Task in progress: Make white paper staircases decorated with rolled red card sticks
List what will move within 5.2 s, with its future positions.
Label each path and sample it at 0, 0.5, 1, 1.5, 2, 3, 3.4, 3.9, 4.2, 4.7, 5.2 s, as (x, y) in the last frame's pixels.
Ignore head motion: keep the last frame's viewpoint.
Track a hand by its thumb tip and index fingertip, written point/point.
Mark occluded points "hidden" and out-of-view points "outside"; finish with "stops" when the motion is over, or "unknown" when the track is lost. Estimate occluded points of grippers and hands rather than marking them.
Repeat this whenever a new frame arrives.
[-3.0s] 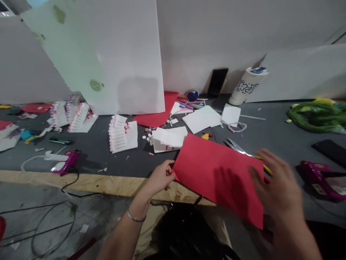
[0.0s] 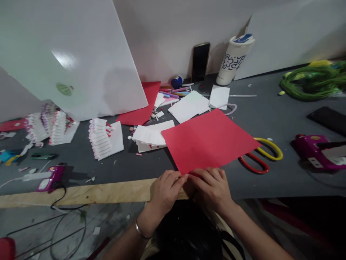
right hand: (195, 181)/(188, 177) (195, 180)/(189, 176) (196, 180)/(188, 177) (197, 179)/(190, 175) (195, 178)/(189, 176) (199, 172)/(195, 171) (198, 172)/(194, 171) (195, 175)/(192, 172) (193, 175)/(192, 174) (193, 177)/(191, 175) (197, 173)/(194, 174)

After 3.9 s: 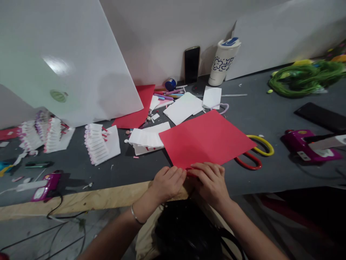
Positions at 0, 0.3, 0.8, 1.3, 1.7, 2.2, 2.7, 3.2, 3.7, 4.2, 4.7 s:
red card sheet: (205, 141) (205, 141) (205, 142) (206, 144) (205, 143) (203, 144) (204, 145) (206, 142) (193, 124) (186, 131) (188, 130)
white folded paper staircase: (148, 138) (148, 138) (148, 138) (148, 138) (148, 138) (148, 138) (148, 138) (148, 138) (137, 133) (130, 133) (130, 133)
left hand: (183, 177)/(185, 173) (183, 177)/(185, 173) (183, 177)/(185, 176) (181, 176)/(183, 175) (181, 175)/(184, 173) (180, 176)/(183, 173) (179, 175)/(183, 172) (182, 172)/(181, 163) (162, 149)/(159, 135) (183, 160)/(180, 159) (180, 157)/(177, 159)
right hand: (191, 175)/(189, 173) (190, 175)/(189, 174) (190, 177)/(188, 175) (194, 173)/(191, 174) (193, 173)/(190, 174) (190, 174)/(188, 173) (190, 174)/(188, 173) (197, 168)/(193, 169) (199, 138)/(197, 139) (188, 153)/(188, 155) (187, 154)/(188, 156)

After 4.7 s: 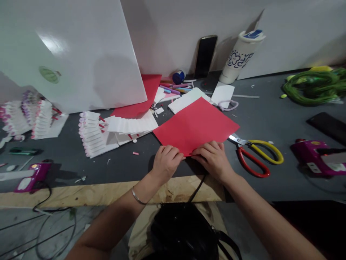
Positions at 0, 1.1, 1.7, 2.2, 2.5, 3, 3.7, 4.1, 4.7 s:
red card sheet: (196, 128) (197, 129) (194, 128) (195, 130) (196, 130) (195, 133) (192, 132) (190, 133) (185, 149)
left hand: (185, 157)/(180, 159) (185, 156)/(181, 157) (182, 156)/(178, 158) (181, 155)/(178, 158) (182, 155)/(180, 154) (184, 157)/(180, 158) (180, 155)/(176, 158) (176, 156)/(171, 159) (172, 181)/(168, 183)
right hand: (192, 154)/(193, 156) (192, 155)/(193, 156) (198, 151)/(199, 152) (198, 153)/(200, 152) (199, 153)/(200, 153) (196, 155)/(195, 154) (202, 151)/(202, 152) (225, 142)/(218, 142) (186, 175)/(186, 176)

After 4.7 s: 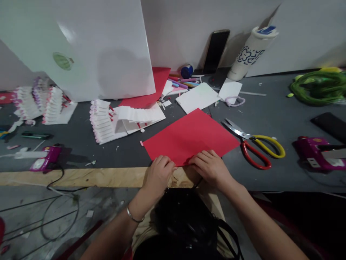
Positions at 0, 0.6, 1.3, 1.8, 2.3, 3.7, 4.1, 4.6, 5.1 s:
red card sheet: (190, 139) (190, 139) (189, 138) (185, 131) (185, 130) (184, 109) (179, 105) (181, 108) (181, 105)
left hand: (177, 168)/(173, 170) (175, 170)/(172, 171) (173, 164)/(170, 164) (171, 152)/(167, 153) (174, 148)/(169, 150) (177, 101)/(174, 102) (168, 102)/(165, 104) (171, 94)/(167, 101) (172, 98)/(167, 102)
right hand: (191, 163)/(190, 165) (195, 166)/(191, 165) (190, 160)/(192, 162) (184, 151)/(184, 152) (188, 148)/(188, 150) (198, 93)/(194, 103) (195, 98)/(196, 103) (196, 91)/(196, 101) (195, 97)/(196, 101)

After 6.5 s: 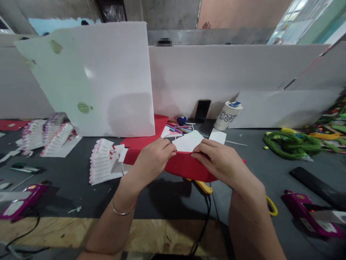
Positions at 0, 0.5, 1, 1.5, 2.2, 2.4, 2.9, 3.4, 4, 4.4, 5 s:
red card sheet: (184, 164) (184, 161) (185, 165) (183, 166) (185, 166) (183, 165) (184, 161) (182, 168) (183, 167) (182, 171) (184, 170)
left hand: (175, 153)/(174, 154) (173, 152)/(168, 154) (177, 155)/(171, 155) (173, 152)/(168, 154) (175, 152)/(172, 155) (173, 150)/(168, 153) (179, 154)/(172, 156) (180, 156)/(174, 155) stops
right hand: (194, 152)/(194, 157) (197, 154)/(200, 157) (199, 156)/(198, 160) (202, 156)/(202, 156) (201, 153)/(201, 160) (203, 151)/(200, 151) (199, 154)/(197, 158) (198, 155)/(197, 157) (199, 156)/(197, 158) (196, 159)/(194, 161) (196, 159)/(195, 164)

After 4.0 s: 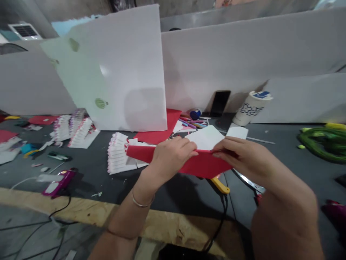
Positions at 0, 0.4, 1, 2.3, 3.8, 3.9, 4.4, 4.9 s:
right hand: (215, 152)/(212, 154) (212, 155)/(209, 157) (211, 155)/(210, 160) (211, 157)/(206, 159) (212, 154)/(208, 159) (212, 155)/(208, 160) (209, 154)/(203, 157) (208, 152)/(205, 157)

